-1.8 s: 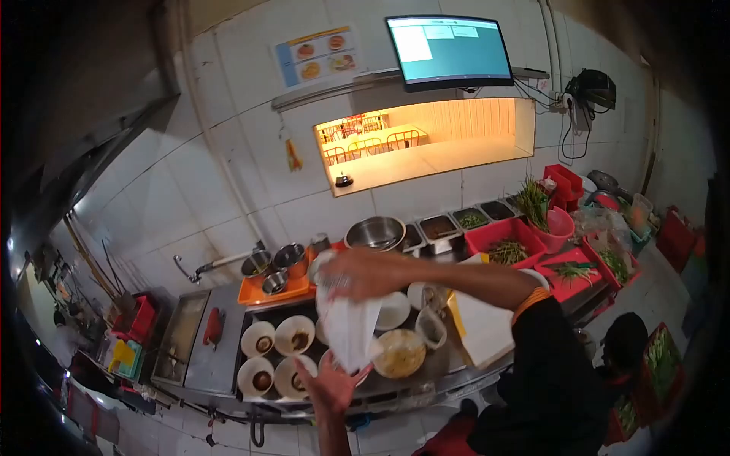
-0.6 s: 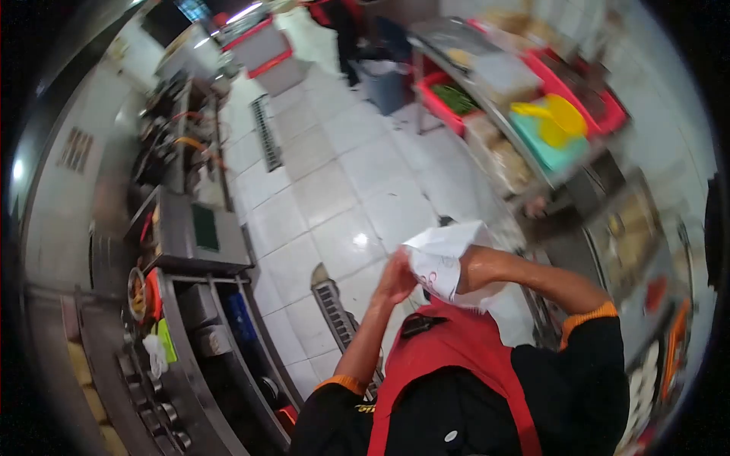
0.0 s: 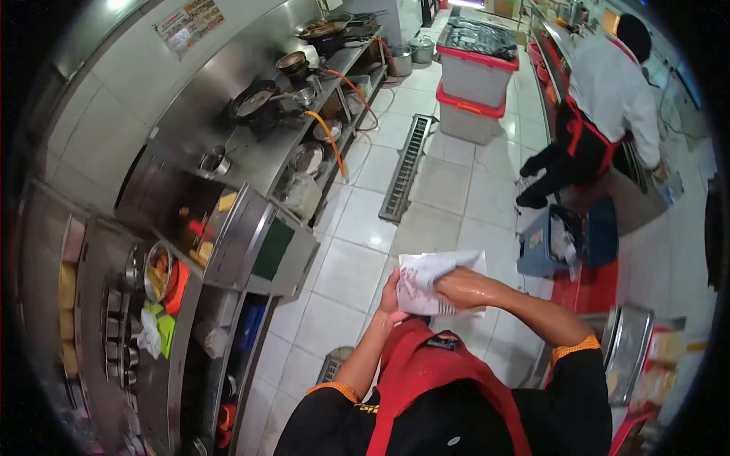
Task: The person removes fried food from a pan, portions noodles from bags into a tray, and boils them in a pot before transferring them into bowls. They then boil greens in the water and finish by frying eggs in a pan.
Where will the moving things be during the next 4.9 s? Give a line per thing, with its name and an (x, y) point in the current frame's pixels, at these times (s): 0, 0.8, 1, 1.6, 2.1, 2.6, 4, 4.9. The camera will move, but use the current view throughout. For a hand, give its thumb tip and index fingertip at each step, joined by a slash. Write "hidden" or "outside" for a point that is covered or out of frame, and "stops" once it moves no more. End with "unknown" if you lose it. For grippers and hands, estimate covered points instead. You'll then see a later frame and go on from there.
white paper bag: (437, 283) (381, 25) (384, 10) outside (369, 22) stops
left hand: (393, 264)/(422, 262) (370, 36)/(380, 36) (380, 21)/(382, 24) outside (363, 16)/(362, 17) (358, 16)/(357, 16) stops
right hand: (436, 296)/(431, 286) (390, 14)/(392, 16) outside/(386, 0) outside (370, 26)/(367, 29) (372, 31)/(366, 35) (367, 32)/(365, 36) (367, 33)/(366, 36)

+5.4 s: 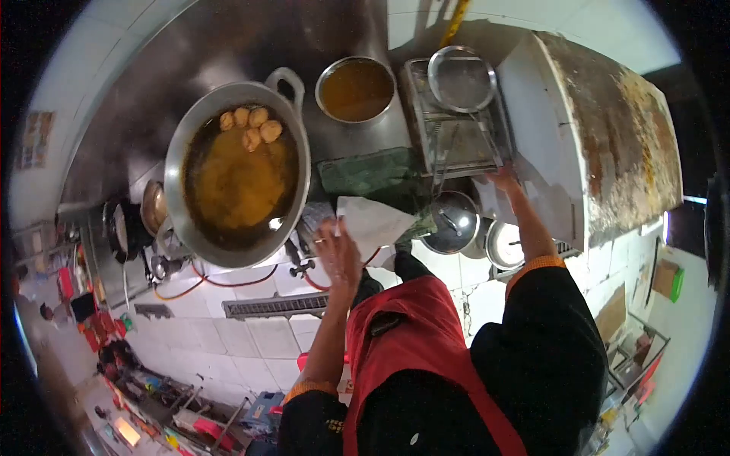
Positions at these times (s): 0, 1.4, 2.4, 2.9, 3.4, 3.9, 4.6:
white paper bag: (371, 225) (354, 226) (346, 222) hidden hidden hidden (346, 233)
mesh skimmer with red handle: (464, 84) (249, 132) (223, 171) (208, 164) (208, 165) (217, 167) (211, 171)
batch of fried balls: (253, 125) (255, 145) (231, 156) (225, 158) stops
left hand: (343, 237)/(338, 215) (367, 253)/(365, 248) (357, 222)/(353, 206) (371, 232)/(363, 213) unknown
right hand: (489, 168)/(501, 155) (332, 197)/(323, 166) (295, 254)/(291, 223) (279, 259)/(279, 224) (278, 261)/(276, 227) (277, 254)/(278, 221) (264, 250)/(265, 218)

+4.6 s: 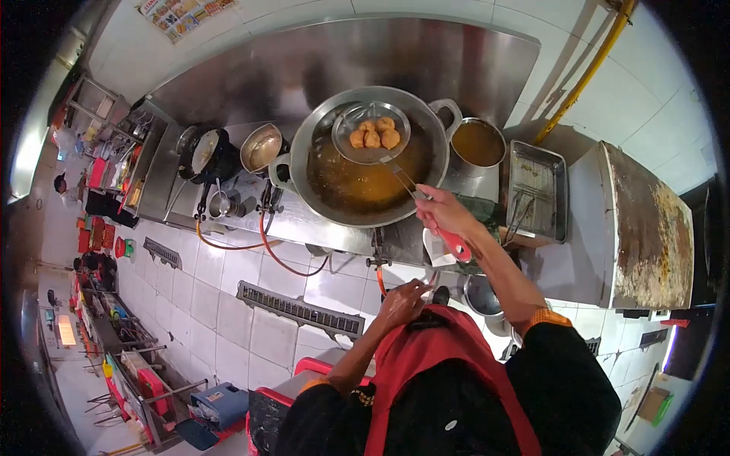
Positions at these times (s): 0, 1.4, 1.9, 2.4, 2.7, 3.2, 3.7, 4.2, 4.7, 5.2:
mesh skimmer with red handle: (373, 136) (408, 88) (552, 171) hidden hidden hidden hidden hidden hidden hidden
batch of fried balls: (375, 135) (406, 90) (549, 173) hidden hidden hidden hidden hidden hidden hidden
left hand: (421, 297)/(430, 284) (378, 321)/(382, 312) (362, 333)/(364, 331) (280, 336)/(289, 330) (213, 305)/(221, 290) (181, 402)/(187, 401) (132, 391)/(135, 392) (126, 405)/(128, 411) (128, 420)/(129, 421) (119, 430)/(119, 430)
right hand: (418, 200)/(418, 184) (468, 197)/(460, 173) (553, 231)/(555, 220) (418, 209)/(421, 202) (224, 311)/(222, 303) (139, 329)/(137, 327) (116, 349)/(117, 349) (126, 405)/(124, 407) (122, 418)/(122, 421) (130, 423)/(129, 421)

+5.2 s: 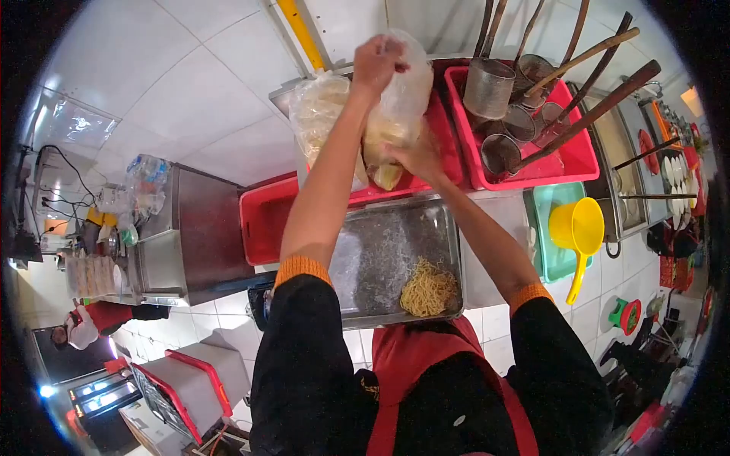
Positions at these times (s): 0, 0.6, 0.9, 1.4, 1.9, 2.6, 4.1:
clear plastic noodle bag: (397, 112) (402, 163) (397, 213) (408, 226) (398, 242) (424, 192) (411, 148)
portion of yellow noodles: (388, 169) (396, 225) (396, 253) (388, 270) (382, 275) (445, 180) (389, 241)
left hand: (399, 43)/(401, 40) (404, 259)/(388, 187) (400, 272)/(386, 242) (392, 274)/(383, 258) (384, 277)/(378, 263) (383, 257)/(370, 207) (419, 140)/(416, 104)
right hand: (387, 138)/(416, 114) (422, 185)/(411, 194) (407, 256)/(406, 229) (433, 253)/(429, 242) (428, 261)/(430, 237) (426, 194)/(434, 153) (384, 235)/(381, 219)

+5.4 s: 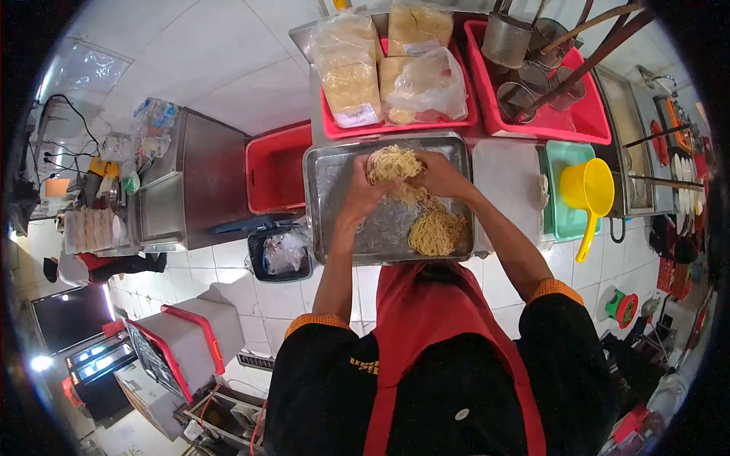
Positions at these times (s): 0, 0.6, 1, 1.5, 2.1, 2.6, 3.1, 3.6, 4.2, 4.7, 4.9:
left hand: (393, 167)/(388, 157) (400, 170)/(398, 158) (397, 171)/(398, 155) (405, 166)/(405, 152) (394, 167)/(394, 156) (393, 168)/(389, 157) (396, 175)/(396, 166) (391, 168)/(387, 164) (383, 189)/(374, 164) (391, 184)/(391, 171) (371, 181)/(369, 169)
right hand: (407, 180)/(404, 160) (416, 169)/(416, 156) (419, 164)/(420, 151) (408, 159)/(407, 139) (403, 170)/(406, 164) (400, 169)/(412, 161) (407, 170)/(410, 157) (412, 161)/(415, 156) (420, 179)/(423, 161) (404, 194)/(399, 150) (418, 187)/(406, 147)

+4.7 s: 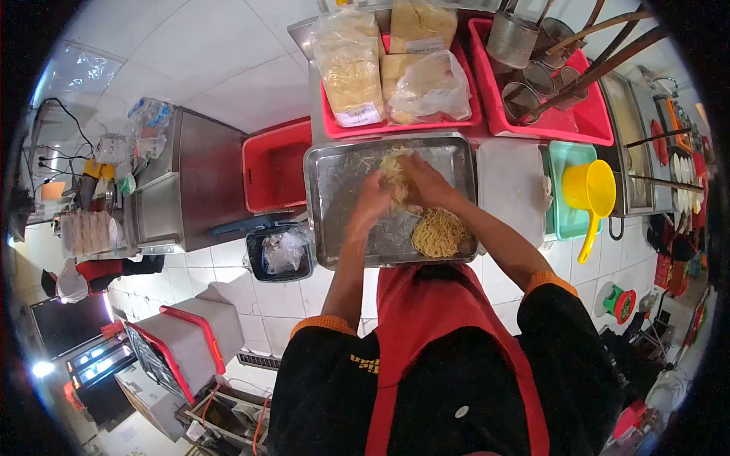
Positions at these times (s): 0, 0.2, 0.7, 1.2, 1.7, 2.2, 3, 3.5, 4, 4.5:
portion of yellow noodles: (397, 177) (402, 173) (452, 171) (618, 83) (570, 87) (570, 87) (671, 112) (646, 144) (644, 160) (644, 160)
noodle strainer basket with wooden handle: (569, 87) (569, 87) (569, 87) (569, 87) (569, 87) (568, 89) (664, 104) (644, 142) (644, 160) (644, 160)
slim metal tongs: hidden hidden hidden hidden hidden hidden hidden (696, 275) (662, 151) (687, 186)
left hand: (394, 185)/(394, 171) (374, 182)/(371, 170) (406, 136)/(412, 129) (522, 142)/(521, 135) (590, 141)/(590, 133) (609, 82)/(602, 68) unknown
right hand: (407, 195)/(402, 150) (422, 189)/(410, 148) (451, 192)/(444, 155) (626, 87)/(617, 72) (565, 60)/(563, 50) (593, 52)/(573, 56) (597, 147)/(595, 145) (695, 252)/(689, 250) (656, 154)/(655, 155) (692, 187)/(688, 188)

